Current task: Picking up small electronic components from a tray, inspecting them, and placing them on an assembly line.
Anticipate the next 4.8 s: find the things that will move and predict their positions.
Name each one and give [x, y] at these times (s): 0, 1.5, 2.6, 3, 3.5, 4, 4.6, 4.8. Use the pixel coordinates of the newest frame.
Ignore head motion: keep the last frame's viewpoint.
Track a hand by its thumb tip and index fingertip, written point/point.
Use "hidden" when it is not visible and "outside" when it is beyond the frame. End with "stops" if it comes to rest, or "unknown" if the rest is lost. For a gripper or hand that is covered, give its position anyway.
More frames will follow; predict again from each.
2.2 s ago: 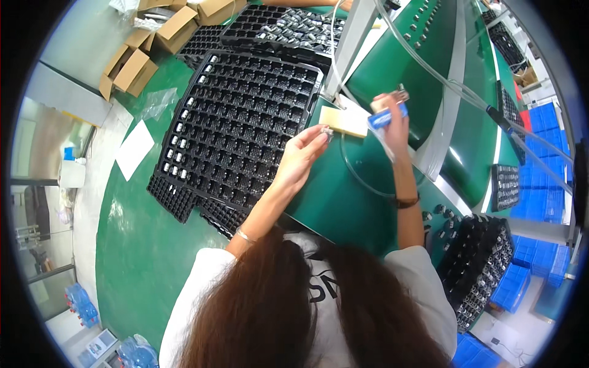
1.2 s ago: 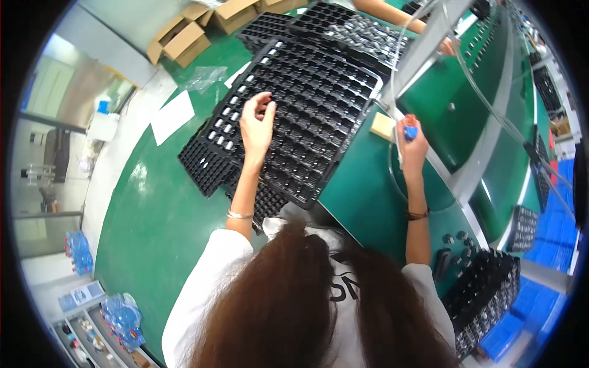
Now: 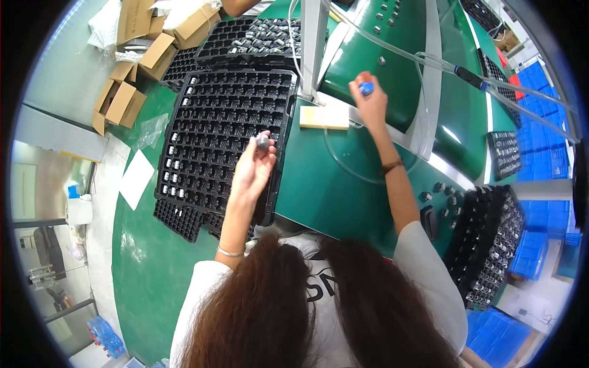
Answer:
blue and orange wired tester: [365, 86] [338, 109] [353, 89] [378, 75] [349, 112] [329, 130] [327, 113] [326, 113]
small silver electronic component: [262, 141] hidden hidden hidden [355, 70] stops
small silver electronic component: hidden [194, 103] [297, 146] [304, 140] [318, 123] [312, 134] hidden hidden
left hand: [251, 136]/[267, 132] [206, 104]/[198, 99] [282, 143]/[290, 140] [300, 142]/[306, 135] [310, 127]/[314, 117] [309, 140]/[311, 128] [130, 255]/[68, 185] [87, 213]/[60, 164]
right hand: [353, 84]/[362, 82] [326, 111]/[336, 105] [340, 89]/[351, 84] [369, 74]/[379, 71] [349, 102]/[342, 101] [326, 126]/[320, 120] [330, 122]/[347, 102] [384, 172]/[401, 157]

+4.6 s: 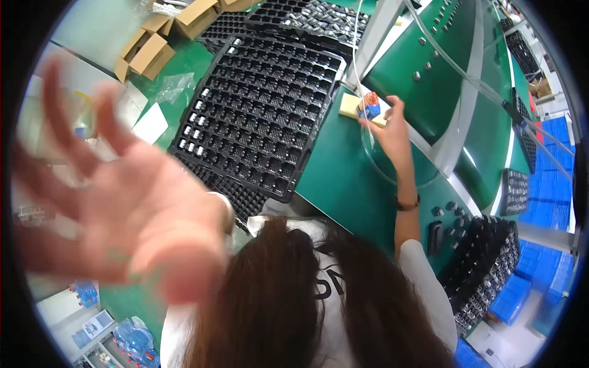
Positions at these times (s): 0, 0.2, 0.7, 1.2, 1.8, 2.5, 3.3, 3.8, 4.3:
blue and orange wired tester: [370, 106] [372, 106] [372, 106] [372, 106] [372, 106] [398, 88] [428, 84] [386, 121] [382, 106]
small silver electronic component: hidden hidden hidden hidden [235, 40] [322, 134] [362, 119] [368, 120] hidden
left hand: [180, 190]/[110, 61] [116, 120]/[98, 50] [94, 96]/[114, 61] [229, 57]/[223, 49] [227, 38]/[225, 41] [311, 129]/[320, 124] [356, 116]/[362, 114] [362, 123]/[366, 117] [288, 73]/[281, 64]
right hand: [370, 116]/[391, 101] [430, 173]/[449, 163] [461, 318]/[504, 336] [418, 137]/[416, 125] [405, 145]/[403, 133] [384, 87]/[396, 83] [421, 79]/[433, 77] [382, 116]/[379, 109] [369, 103]/[379, 102]

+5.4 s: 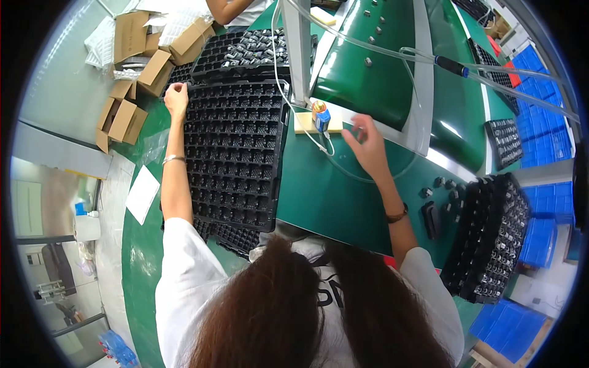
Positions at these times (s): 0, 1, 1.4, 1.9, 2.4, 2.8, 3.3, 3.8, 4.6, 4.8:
blue and orange wired tester: [320, 117] [370, 79] [334, 128] [331, 111] [325, 114] [325, 114] [346, 90] [376, 75] [322, 135] [322, 138]
small silver electronic component: [178, 87] [304, 134] [311, 134] hidden hidden hidden hidden hidden [350, 71] [350, 71]
small silver electronic component: hidden hidden hidden hidden hidden [175, 137] [270, 156] [300, 137] [303, 140] [303, 143]
left hand: [187, 83]/[185, 85] [299, 137]/[303, 131] [313, 137]/[315, 131] [242, 145]/[243, 136] [180, 151]/[177, 149] [168, 141]/[173, 137] [261, 151]/[272, 147] [292, 141]/[297, 134] [302, 145]/[305, 136] [304, 147]/[307, 138]
right hand: [344, 135]/[356, 119] [366, 73]/[370, 71] [330, 121]/[323, 119] [318, 112]/[326, 107] [336, 127]/[350, 109] [362, 128]/[364, 118] [333, 91]/[342, 86] [363, 68]/[367, 68] [319, 124]/[310, 127] [319, 126]/[310, 129]

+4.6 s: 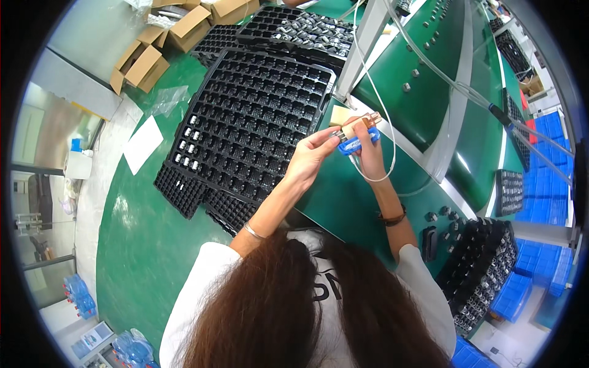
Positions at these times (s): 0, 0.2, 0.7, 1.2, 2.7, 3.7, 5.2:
blue and orange wired tester: [359, 135] [358, 138] [369, 115] [362, 116] [401, 105] [368, 116] [417, 92]
small silver electronic component: [340, 134] [338, 137] [369, 140] [392, 142] hidden [412, 79] [412, 79]
small silver electronic component: hidden hidden hidden [192, 121] [345, 128] hidden hidden
small silver electronic component: hidden hidden hidden hidden hidden [193, 137] [326, 142]
left hand: [336, 139]/[339, 130] [338, 142]/[340, 133] [266, 126]/[261, 116] [192, 122]/[188, 122] [337, 133]/[340, 128] [199, 140]/[191, 135] [316, 138]/[322, 134]
right hand: [359, 123]/[348, 124] [358, 125]/[348, 125] [356, 111]/[363, 110] [376, 137]/[392, 124] [403, 96]/[398, 95] [352, 116]/[370, 105] [408, 88]/[416, 88]

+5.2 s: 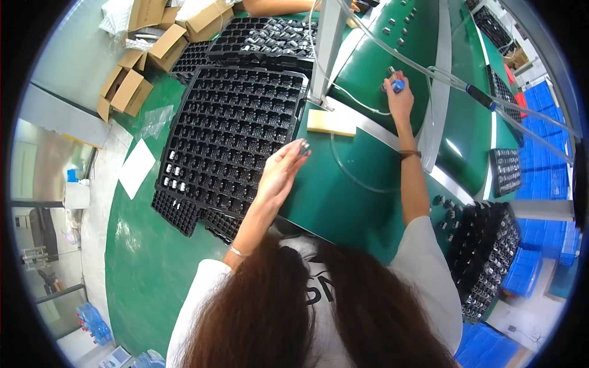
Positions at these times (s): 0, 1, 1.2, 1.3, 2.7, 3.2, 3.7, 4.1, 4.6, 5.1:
blue and orange wired tester: [397, 84] [337, 142] [334, 142] [330, 142] [342, 106] [397, 82] [340, 132] [334, 136] [346, 113] [341, 116]
small silver electronic component: [305, 148] [296, 153] [294, 151] [287, 153] hidden hidden [369, 86] stops
small silver electronic component: hidden hidden hidden hidden [250, 150] [291, 140] [322, 138] [317, 139] [351, 134] [382, 132]
small silver electronic component: hidden hidden hidden hidden [172, 155] [172, 155] [172, 155] [172, 155] [173, 154] [178, 142]
left hand: [295, 146]/[302, 140] [311, 143]/[314, 137] [310, 143]/[313, 137] [308, 145]/[307, 134] [240, 147]/[251, 139] [282, 136]/[291, 132] [317, 138]/[320, 134] [309, 145]/[304, 131] [175, 157]/[171, 156] [168, 142]/[176, 139]
right hand: [386, 80]/[395, 79] [339, 129]/[329, 129] [333, 132]/[324, 132] [333, 131]/[324, 130] [332, 109]/[345, 99] [388, 79]/[397, 78] [341, 120]/[333, 120] [330, 125]/[326, 120] [333, 119]/[349, 106] [386, 129]/[382, 122]

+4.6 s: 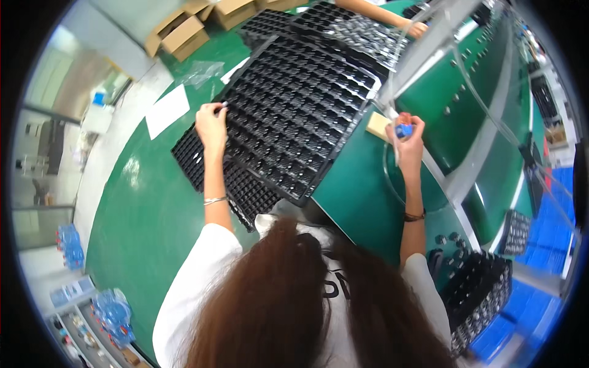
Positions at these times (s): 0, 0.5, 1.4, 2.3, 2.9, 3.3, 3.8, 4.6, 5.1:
blue and orange wired tester: [404, 127] [399, 128] [383, 153] [401, 159] [393, 156] [405, 128] [399, 126] [401, 119] [450, 114]
small silver electronic component: [405, 148] [430, 155] hidden [372, 163] stops
small silver electronic component: [224, 105] [237, 94] [341, 142] [363, 152] [375, 155] [400, 154] [427, 153] hidden hidden
small silver electronic component: hidden hidden hidden hidden hidden hidden hidden [286, 130] [362, 137]
left hand: [224, 108]/[220, 106] [226, 90]/[235, 90] [336, 137]/[343, 134] [359, 153]/[363, 144] [374, 161]/[376, 149] [288, 123]/[289, 115] [224, 139]/[219, 138] [279, 124]/[288, 124] [359, 134]/[366, 129]
right hand: [392, 128]/[409, 121] [433, 154]/[432, 147] [373, 156]/[381, 147] [395, 154]/[395, 147] [392, 149]/[385, 145] [395, 124]/[402, 122] [418, 146]/[431, 138] [393, 118]/[405, 115] [444, 109]/[452, 112]

